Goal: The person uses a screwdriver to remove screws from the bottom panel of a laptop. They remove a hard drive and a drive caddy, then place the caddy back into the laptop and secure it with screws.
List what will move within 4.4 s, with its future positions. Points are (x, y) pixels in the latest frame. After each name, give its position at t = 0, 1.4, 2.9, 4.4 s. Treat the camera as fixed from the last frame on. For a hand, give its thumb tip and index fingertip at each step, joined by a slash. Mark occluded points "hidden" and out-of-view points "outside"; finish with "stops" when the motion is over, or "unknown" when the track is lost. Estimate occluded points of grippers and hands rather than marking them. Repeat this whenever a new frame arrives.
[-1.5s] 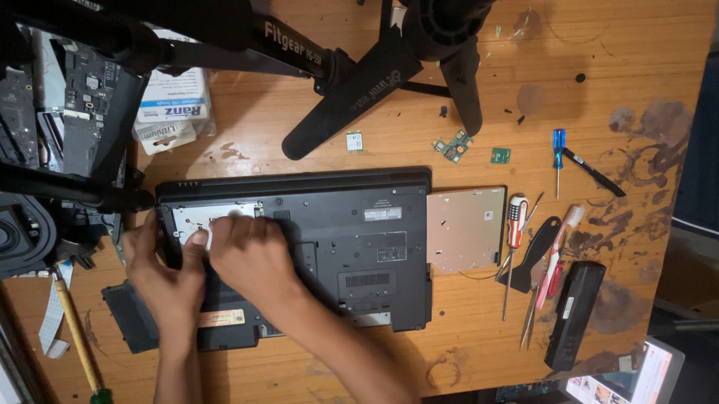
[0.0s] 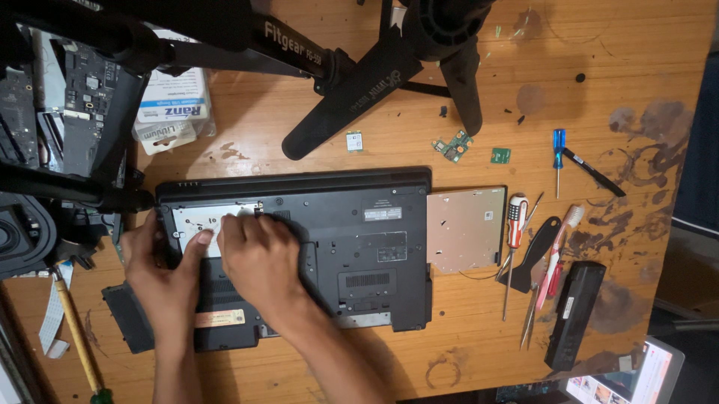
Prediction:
hard drive in silver caddy: (213, 228) (212, 242) (300, 243) (211, 249)
left hand: (211, 236)/(160, 213) (126, 274)/(165, 207) (166, 244)/(166, 231) (167, 246)/(167, 234)
right hand: (227, 224)/(234, 237) (246, 223)/(252, 240) (312, 232)/(284, 216) (233, 235)/(253, 254)

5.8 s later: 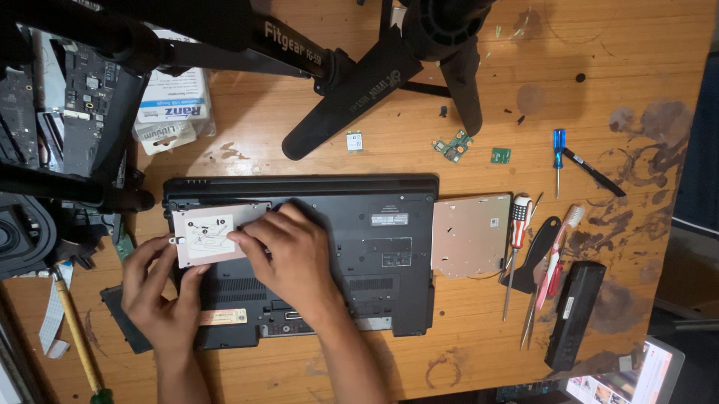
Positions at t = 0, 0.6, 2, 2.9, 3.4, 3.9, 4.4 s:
left hand: (202, 260)/(178, 241) (196, 262)/(177, 248) (190, 257)/(182, 240) (199, 261)/(183, 251) (198, 243)/(169, 222) (207, 233)/(165, 209) (217, 238)/(169, 219)
right hand: (233, 236)/(246, 239) (231, 235)/(245, 236) (233, 235)/(263, 229) (244, 241)/(258, 227) (230, 234)/(255, 219) (222, 235)/(253, 224) (229, 226)/(250, 232)

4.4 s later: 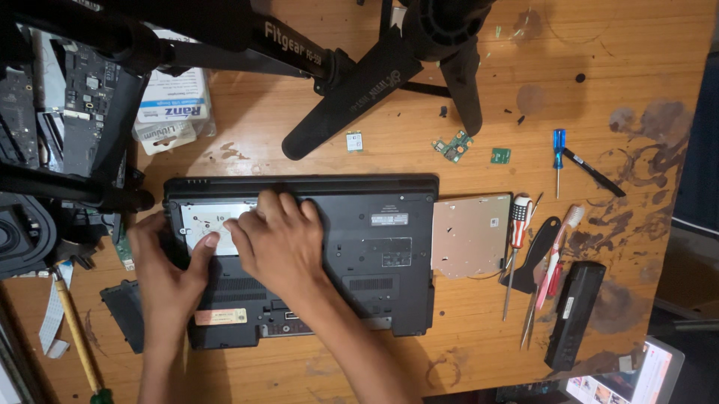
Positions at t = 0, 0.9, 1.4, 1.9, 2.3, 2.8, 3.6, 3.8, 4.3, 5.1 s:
black plastic drive bay cover: (128, 316) (128, 316) (128, 316) (128, 316) (128, 316) (128, 316) (128, 316) (128, 316) (134, 312) (243, 379)
left hand: (216, 237)/(169, 219) (224, 238)/(163, 224) (266, 241)/(221, 244) (246, 222)/(244, 229) (257, 228)/(250, 236) (249, 232)/(251, 230) (197, 327)/(178, 323) (138, 342)/(124, 348) (173, 324)/(118, 321) (252, 383)/(250, 380)
right hand: (228, 226)/(250, 231) (267, 211)/(274, 222) (279, 215)/(286, 228) (260, 218)/(275, 229) (268, 222)/(275, 231) (243, 235)/(256, 236) (386, 257)/(402, 239) (393, 257)/(411, 241) (448, 245)/(463, 233) (405, 301)/(415, 285)

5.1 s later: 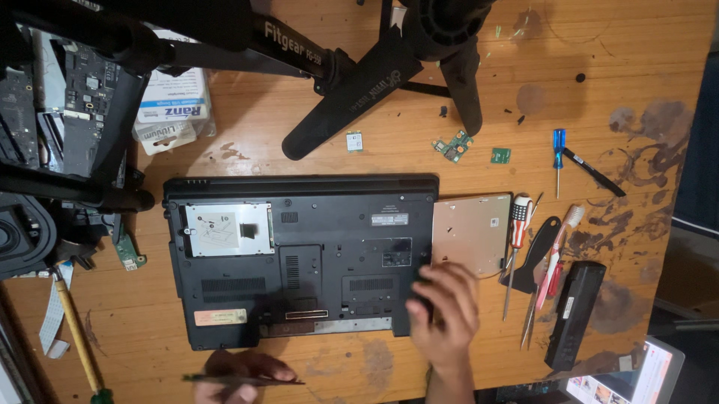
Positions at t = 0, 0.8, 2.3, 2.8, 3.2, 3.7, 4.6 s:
black plastic drive bay cover: (242, 380) (289, 310) (219, 231) stops
left hand: (252, 384)/(250, 380) (269, 340)/(259, 317) (188, 261)/(180, 247) (185, 255)/(181, 239) (185, 257)/(169, 231) (185, 255)/(167, 232) (195, 251)/(186, 230)
right hand: (405, 302)/(414, 286) (321, 323)/(330, 295) (238, 222)/(240, 197) (240, 219)/(246, 202) (223, 239)/(246, 200) (215, 253)/(222, 203) (206, 250)/(219, 187)

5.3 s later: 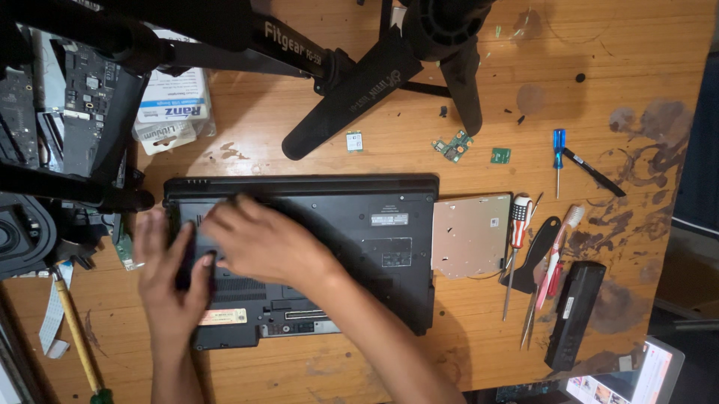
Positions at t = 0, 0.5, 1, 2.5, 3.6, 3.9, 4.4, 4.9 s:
black plastic drive bay cover: (220, 230) (222, 230) (223, 230) (220, 230) (220, 230) (220, 231) (208, 240) (208, 236)
left hand: (201, 255)/(192, 225) (207, 253)/(191, 218) (202, 253)/(189, 210) (210, 259)/(197, 203) (202, 253)/(192, 229) (195, 249)/(190, 232) (201, 254)/(182, 238) (195, 251)/(171, 230)
right hand: (224, 258)/(232, 227) (229, 252)/(208, 220) (216, 256)/(209, 215) (252, 248)/(230, 216) (211, 263)/(200, 203) (213, 267)/(191, 205) (180, 207)/(184, 180) (161, 207)/(189, 188)

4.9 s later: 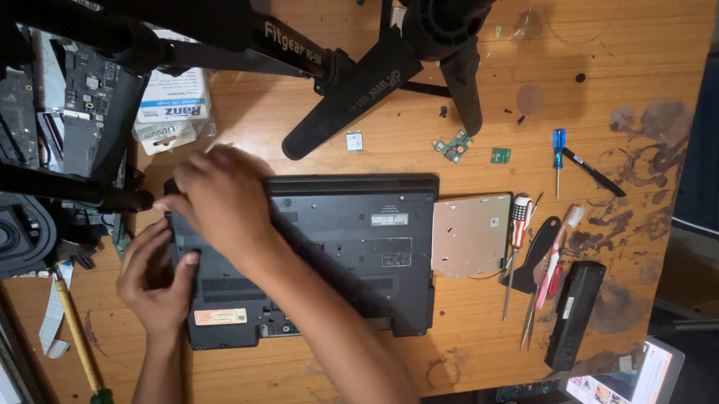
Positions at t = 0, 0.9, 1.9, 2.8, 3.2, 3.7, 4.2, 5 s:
black plastic drive bay cover: (208, 236) (216, 229) (220, 229) stops
screwdriver with stars-and-stripes handle: (517, 238) (517, 238) (517, 238) (517, 238) (517, 238) (517, 237) (612, 376) (260, 300)
left hand: (195, 251)/(171, 230) (185, 250)/(171, 228) (184, 250)/(172, 232) (177, 246)/(171, 229) stops
right hand: (161, 206)/(189, 188) (232, 249)/(245, 243) (228, 258)/(233, 251) (250, 232)/(261, 196) (541, 280)/(541, 278) (504, 276)/(515, 277) (572, 356)/(564, 347) (257, 268)/(274, 264)

